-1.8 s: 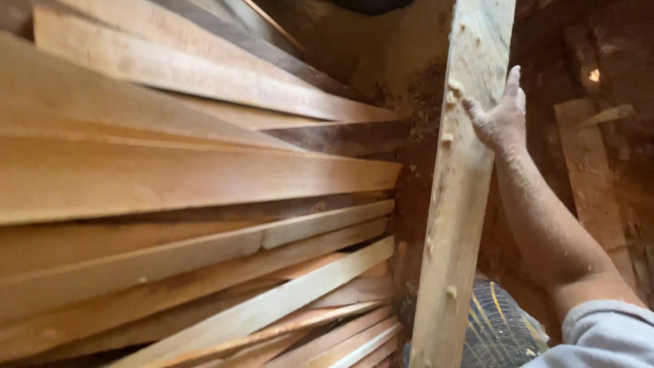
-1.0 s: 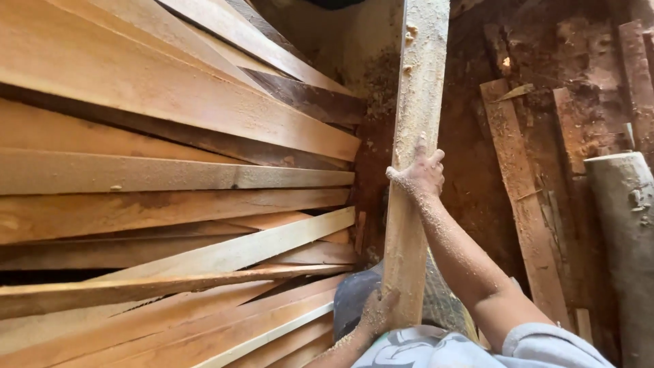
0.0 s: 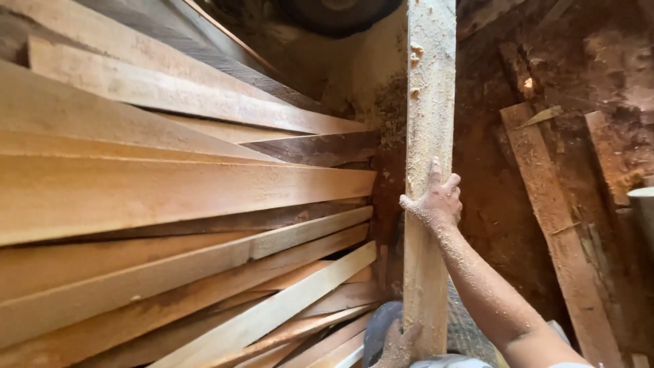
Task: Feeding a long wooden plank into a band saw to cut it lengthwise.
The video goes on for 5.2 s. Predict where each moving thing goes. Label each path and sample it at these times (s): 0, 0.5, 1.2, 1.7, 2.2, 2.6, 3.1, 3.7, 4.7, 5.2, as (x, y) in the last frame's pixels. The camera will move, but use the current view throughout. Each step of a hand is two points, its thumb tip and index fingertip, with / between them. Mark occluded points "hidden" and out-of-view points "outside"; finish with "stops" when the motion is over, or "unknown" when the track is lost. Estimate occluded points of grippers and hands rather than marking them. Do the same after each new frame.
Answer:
long sawdust-covered wooden plank: (429, 174) (429, 141) (433, 103) (433, 70) (435, 42) (435, 9) outside outside outside outside
left hand: (421, 322)/(415, 320) (421, 285)/(413, 284) (426, 237)/(419, 241) (426, 205)/(419, 213) (427, 179)/(410, 189) (428, 147)/(418, 157) (423, 126)/(415, 138) (419, 110)/(414, 124) (416, 57)/(412, 72) (419, 15)/(414, 35)
right hand: (401, 196)/(437, 160) (403, 159)/(436, 123) (406, 117)/(440, 82) (409, 77)/(442, 44) (412, 43)/(444, 8) (408, 19)/outside outside outside outside outside

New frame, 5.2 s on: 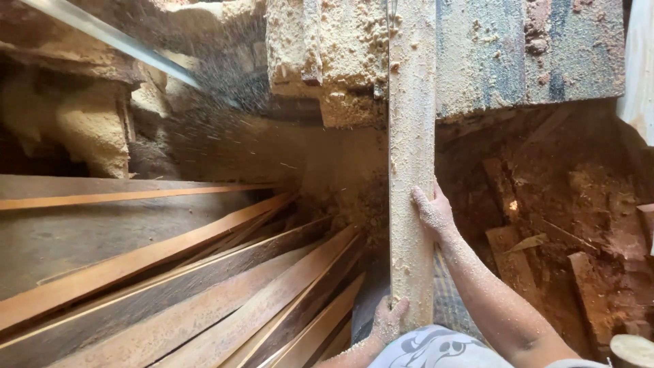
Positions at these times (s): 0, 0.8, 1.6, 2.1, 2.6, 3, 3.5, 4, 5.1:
long sawdust-covered wooden plank: (412, 164) (413, 114) (413, 120) (411, 137) (412, 111) (414, 92) (415, 75) (413, 57) (407, 36)
left hand: (406, 300)/(401, 299) (406, 242)/(402, 248) (406, 247)/(391, 224) (395, 236)/(394, 220) (394, 198)/(395, 184) (400, 166)/(398, 152) (410, 145)/(400, 128) (407, 118)/(395, 102) (394, 91)/(389, 92)
right hand: (415, 189)/(424, 174) (431, 117)/(417, 139) (422, 204)/(438, 179) (422, 230)/(432, 210) (425, 193)/(433, 172) (428, 160)/(434, 141) (428, 125)/(436, 106) (425, 94)/(431, 78) (419, 52)/(419, 39)

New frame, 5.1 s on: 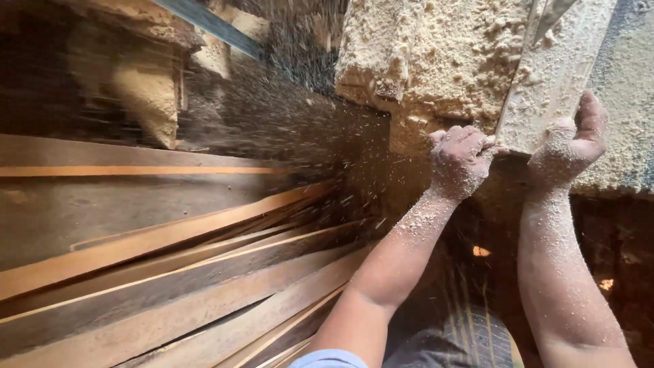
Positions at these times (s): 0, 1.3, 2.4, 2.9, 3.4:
long sawdust-covered wooden plank: (554, 74) (574, 41) outside outside outside
left hand: (498, 145)/(490, 146) (501, 101)/(510, 90) outside outside (382, 81)/(396, 63)
right hand: (568, 107)/(577, 86) (592, 70)/(609, 41) (564, 25)/(541, 39) outside outside

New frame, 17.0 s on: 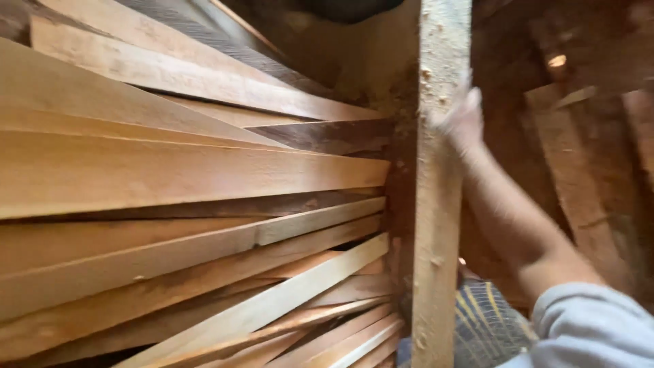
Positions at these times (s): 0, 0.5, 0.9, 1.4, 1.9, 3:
long sawdust-covered wooden plank: (440, 179) (433, 248) (438, 227) (438, 180) (438, 139) (442, 64)
right hand: (426, 106)/(473, 72) (395, 292)/(445, 249) (408, 270)/(448, 227) (410, 223)/(448, 178) (411, 176)/(448, 131) (420, 85)/(454, 41)

